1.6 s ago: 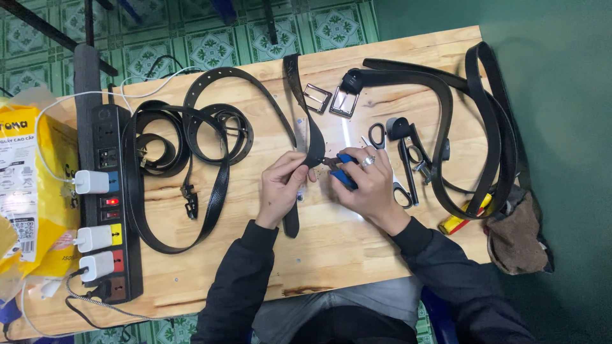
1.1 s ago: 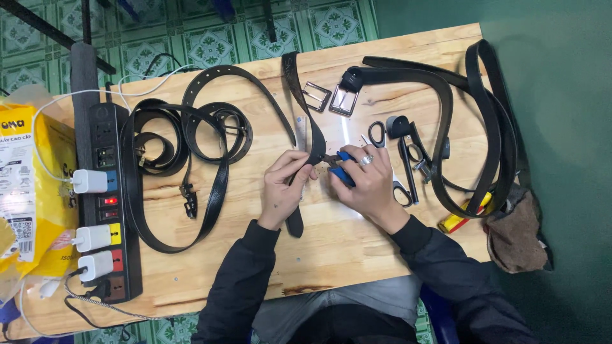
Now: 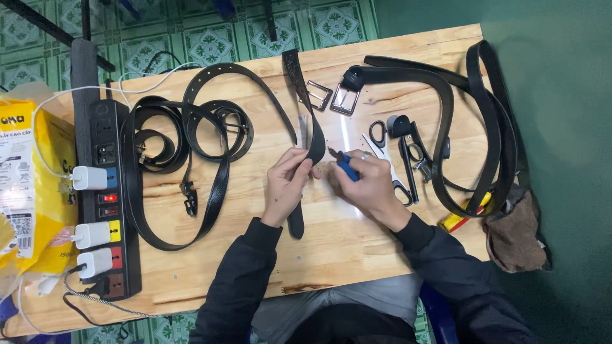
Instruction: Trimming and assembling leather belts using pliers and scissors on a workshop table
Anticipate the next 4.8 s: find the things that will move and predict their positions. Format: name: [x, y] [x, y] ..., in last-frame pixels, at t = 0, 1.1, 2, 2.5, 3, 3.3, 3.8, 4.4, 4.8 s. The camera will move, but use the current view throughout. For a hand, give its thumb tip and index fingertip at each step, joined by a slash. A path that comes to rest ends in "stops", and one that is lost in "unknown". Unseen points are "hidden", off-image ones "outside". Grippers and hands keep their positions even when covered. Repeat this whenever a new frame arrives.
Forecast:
black leather belt strap with red lettering: [318, 141] [326, 146] [316, 156] [297, 153] stops
left hand: [308, 160]/[315, 150] [321, 169]/[321, 163] [331, 170]/[327, 160] [311, 158]/[309, 155] [309, 157]/[311, 157] stops
right hand: [334, 164]/[350, 178] [320, 178]/[345, 171] [326, 174]/[343, 176] [332, 171]/[341, 173] [335, 168]/[344, 171] [331, 168]/[343, 172] [335, 166]/[346, 170] [327, 167]/[344, 171] [329, 166]/[345, 176]

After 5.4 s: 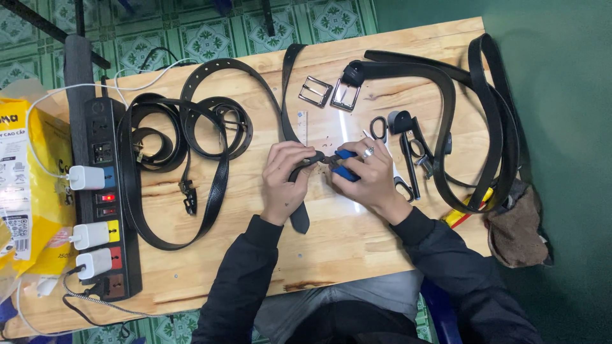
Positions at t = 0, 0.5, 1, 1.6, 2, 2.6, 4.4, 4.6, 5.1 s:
black leather belt strap with red lettering: [296, 145] [299, 144] [299, 143] [305, 142] [311, 143] [315, 145] [310, 150] [301, 137] [297, 151]
blue-handled cutting pliers: [340, 162] [346, 160] [344, 159] [342, 162] [341, 162] [343, 149] [349, 147] stops
left hand: [317, 158]/[316, 151] [314, 156]/[311, 146] [305, 155]/[297, 138] [303, 154]/[304, 149] [310, 159]/[311, 158] [321, 161]/[318, 160] [303, 155]/[311, 163] [301, 159]/[307, 162] [301, 160]/[304, 144]
right hand: [337, 165]/[343, 168] [338, 162]/[351, 173] [339, 159]/[353, 173] [337, 163]/[350, 173] [336, 163]/[347, 173] [339, 159]/[351, 154] [331, 331]/[304, 321] [356, 201]/[350, 204] [382, 176]/[379, 172]

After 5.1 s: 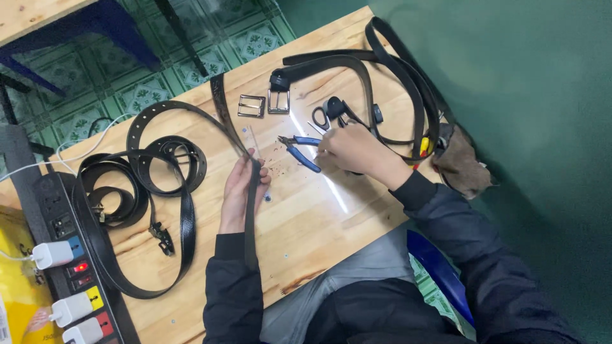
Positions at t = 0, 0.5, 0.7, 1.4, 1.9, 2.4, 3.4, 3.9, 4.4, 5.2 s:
black leather belt strap with red lettering: [249, 158] [255, 144] [254, 143] [257, 137] [262, 133] stops
left hand: [255, 164]/[254, 151] [278, 172]/[253, 147] [273, 170]/[247, 147] [270, 165]/[251, 143] [274, 163]/[263, 150] [274, 162]/[262, 150] [273, 162]/[267, 154] stops
right hand: [330, 155]/[327, 152] [327, 150]/[329, 149] [329, 151]/[330, 151] [273, 158]/[271, 147] [271, 154]/[273, 148] [270, 157]/[271, 147] [269, 154]/[269, 147] [268, 150]/[265, 145] [268, 149]/[266, 149] [269, 151]/[269, 152]

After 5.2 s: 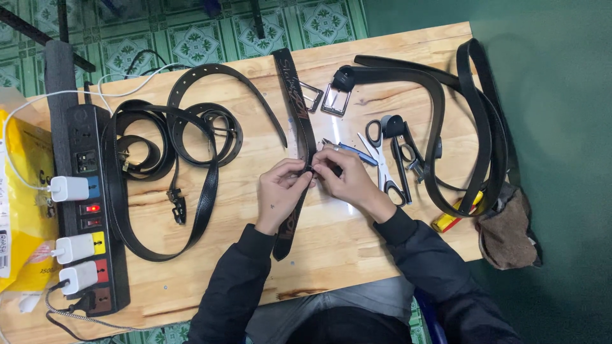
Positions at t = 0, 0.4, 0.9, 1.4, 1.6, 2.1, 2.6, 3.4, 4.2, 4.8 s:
right hand: [313, 164]/[312, 165] [313, 166]/[312, 162] [314, 167]/[324, 140] [310, 165]/[309, 160] [309, 166]/[307, 161] [315, 161]/[313, 159] [316, 161]/[314, 160] [319, 165]/[321, 154] [310, 170]/[319, 176] [312, 170]/[310, 163]

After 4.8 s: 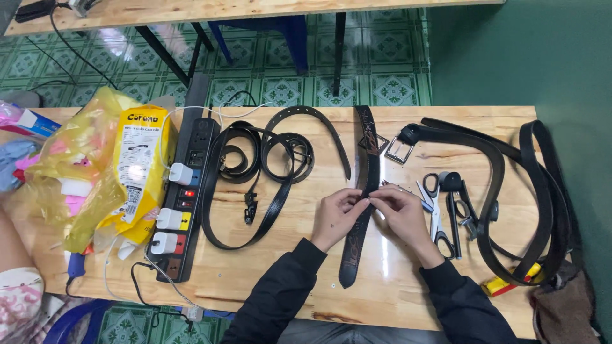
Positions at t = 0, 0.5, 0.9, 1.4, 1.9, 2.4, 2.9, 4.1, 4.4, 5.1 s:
left hand: [366, 201]/[362, 191] [365, 201]/[363, 196] [362, 202]/[363, 197] [365, 203]/[366, 198] [366, 202]/[368, 197] [369, 201]/[371, 197] [368, 198]/[369, 192] [369, 205]/[360, 175] [368, 198]/[369, 194] [360, 191]/[369, 196]
right hand: [371, 200]/[371, 193] [371, 202]/[371, 195] [370, 203]/[371, 195] [370, 203]/[374, 196] [373, 205]/[379, 201] [371, 203]/[377, 202] [374, 198]/[376, 189] [376, 202]/[386, 179] [366, 212]/[374, 185] [359, 204]/[350, 208]

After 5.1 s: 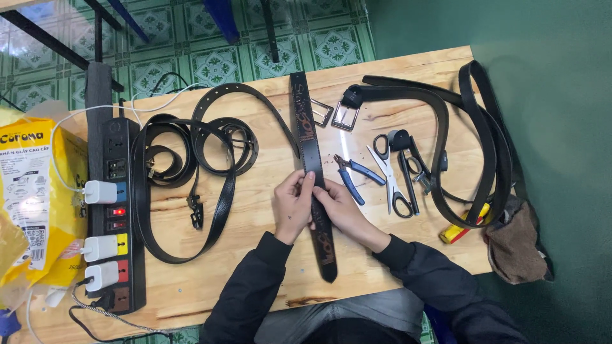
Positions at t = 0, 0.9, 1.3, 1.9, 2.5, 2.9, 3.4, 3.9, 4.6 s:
left hand: [309, 173]/[319, 176] [315, 176]/[317, 176] [320, 179]/[320, 192] [320, 184]/[321, 204] [313, 185]/[319, 198] [313, 179]/[313, 186] [319, 182]/[316, 175] [312, 175]/[315, 169] [317, 179]/[316, 168]
right hand: [312, 185]/[303, 191] [321, 182]/[313, 186] [321, 188]/[317, 199] [321, 190]/[324, 205] [316, 191]/[321, 205] [320, 186]/[318, 199] [321, 195]/[326, 206] [323, 195]/[324, 209] [318, 187]/[334, 200]

